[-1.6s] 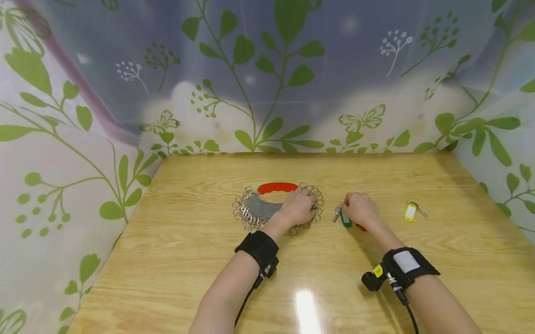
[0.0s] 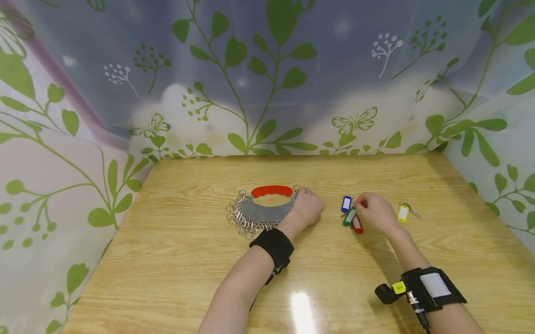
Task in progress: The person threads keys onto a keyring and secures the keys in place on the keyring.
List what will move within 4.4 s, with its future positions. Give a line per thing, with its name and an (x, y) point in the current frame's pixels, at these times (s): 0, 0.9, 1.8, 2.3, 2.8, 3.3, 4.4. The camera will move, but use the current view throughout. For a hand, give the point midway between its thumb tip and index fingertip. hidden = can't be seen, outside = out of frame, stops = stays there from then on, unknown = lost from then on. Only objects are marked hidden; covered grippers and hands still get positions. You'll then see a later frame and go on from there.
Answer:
key with green tag: (349, 216) (349, 217) (346, 218) (344, 218) (344, 219) (338, 208) (341, 212)
left hand: (313, 208) (312, 207) (302, 199) stops
right hand: (351, 203) (351, 203) (345, 204) (341, 204) (338, 206) (333, 195) (326, 198)

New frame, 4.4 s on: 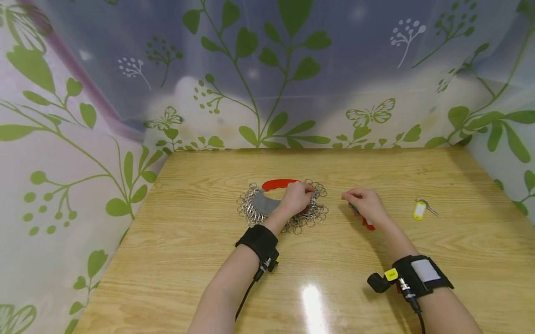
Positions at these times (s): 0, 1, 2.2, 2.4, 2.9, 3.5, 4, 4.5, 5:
key with green tag: (354, 209) (349, 211) (343, 208) (341, 208) (332, 209) stops
left hand: (313, 190) (317, 197) stops
right hand: (338, 194) (339, 196) (334, 193) (331, 193) (325, 195) stops

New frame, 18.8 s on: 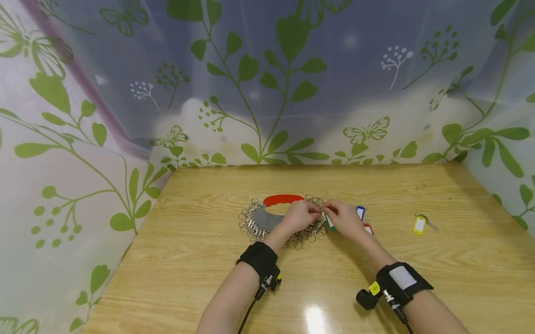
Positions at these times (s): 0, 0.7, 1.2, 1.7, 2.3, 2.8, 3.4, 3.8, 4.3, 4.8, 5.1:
key with green tag: (329, 222) (329, 221) (328, 220) (329, 221) (328, 221) (332, 216) (341, 215) (341, 216) (343, 220) stops
left hand: (319, 212) (318, 209) (318, 211) (317, 212) (318, 210) (321, 208) (327, 212) (328, 214) (330, 217) stops
right hand: (320, 206) (321, 205) (321, 206) (320, 207) (320, 206) (325, 204) (334, 205) (338, 208) (343, 212) stops

